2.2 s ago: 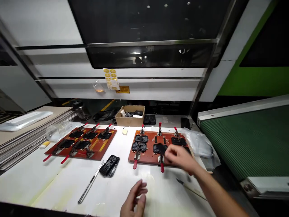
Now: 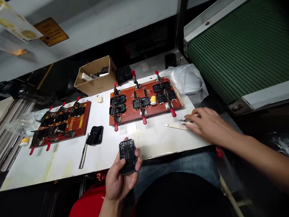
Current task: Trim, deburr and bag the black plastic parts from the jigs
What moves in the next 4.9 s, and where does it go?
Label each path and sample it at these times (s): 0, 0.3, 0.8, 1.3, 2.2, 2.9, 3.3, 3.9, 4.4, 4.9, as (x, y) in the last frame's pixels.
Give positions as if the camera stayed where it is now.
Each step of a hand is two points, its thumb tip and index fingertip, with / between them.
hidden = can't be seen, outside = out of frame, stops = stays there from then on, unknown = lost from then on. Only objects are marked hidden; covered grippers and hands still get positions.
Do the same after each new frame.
black plastic cover: (128, 157) (135, 156) outside (118, 136) (145, 159) (156, 169) (146, 156) (148, 158) (148, 158) (149, 160)
slim craft knife: (176, 127) (176, 127) (165, 138) (166, 145) (157, 169) (174, 148) (173, 148) (168, 157) (156, 166) (158, 164)
left hand: (125, 158)/(125, 140) (139, 166)/(130, 139) unknown
right hand: (185, 125)/(182, 118) (180, 126)/(176, 119) (167, 145)/(163, 144) (169, 150)/(160, 144) (163, 171)/(151, 165) (160, 153)/(166, 156) (160, 159)/(157, 138) (156, 166)/(155, 161) (162, 168)/(151, 162) (163, 163)/(153, 157)

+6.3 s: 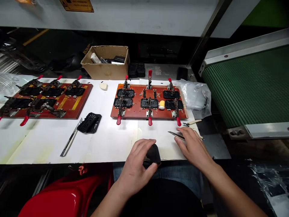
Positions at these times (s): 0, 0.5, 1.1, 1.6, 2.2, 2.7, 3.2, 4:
black plastic cover: (153, 155) (148, 157) (148, 142) stops
slim craft knife: (179, 136) (185, 139) stops
small yellow and white bottle: (162, 105) (162, 105) (159, 104) (157, 142) (155, 131) (156, 131) (158, 148) (156, 138)
left hand: (153, 160)/(158, 142) (147, 162)/(151, 145) (150, 146)/(141, 130) (153, 155)/(148, 134) stops
right hand: (177, 138)/(176, 132) (162, 145)/(160, 143) (159, 103)/(163, 101) (157, 147)/(152, 139) (150, 137)/(154, 135) (149, 135)/(155, 134) (153, 149)/(154, 147) (157, 142)/(153, 140)

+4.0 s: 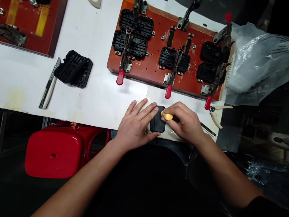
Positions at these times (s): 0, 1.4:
small yellow and white bottle: (168, 116) (198, 62)
right hand: (169, 122)/(165, 119) (198, 56)/(206, 56)

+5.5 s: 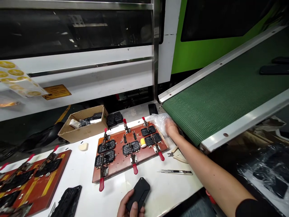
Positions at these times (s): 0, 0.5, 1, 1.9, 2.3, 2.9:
black plastic cover: hidden hidden (140, 189) (146, 192) (137, 195) (134, 210)
small clear plastic bag: hidden (165, 123) (161, 165) (153, 212) (151, 209) (144, 188)
right hand: (162, 124)/(164, 121) (164, 125)/(165, 125) (160, 169)/(161, 171) (155, 203)/(157, 207) (155, 197)/(156, 194) (152, 193)/(146, 192)

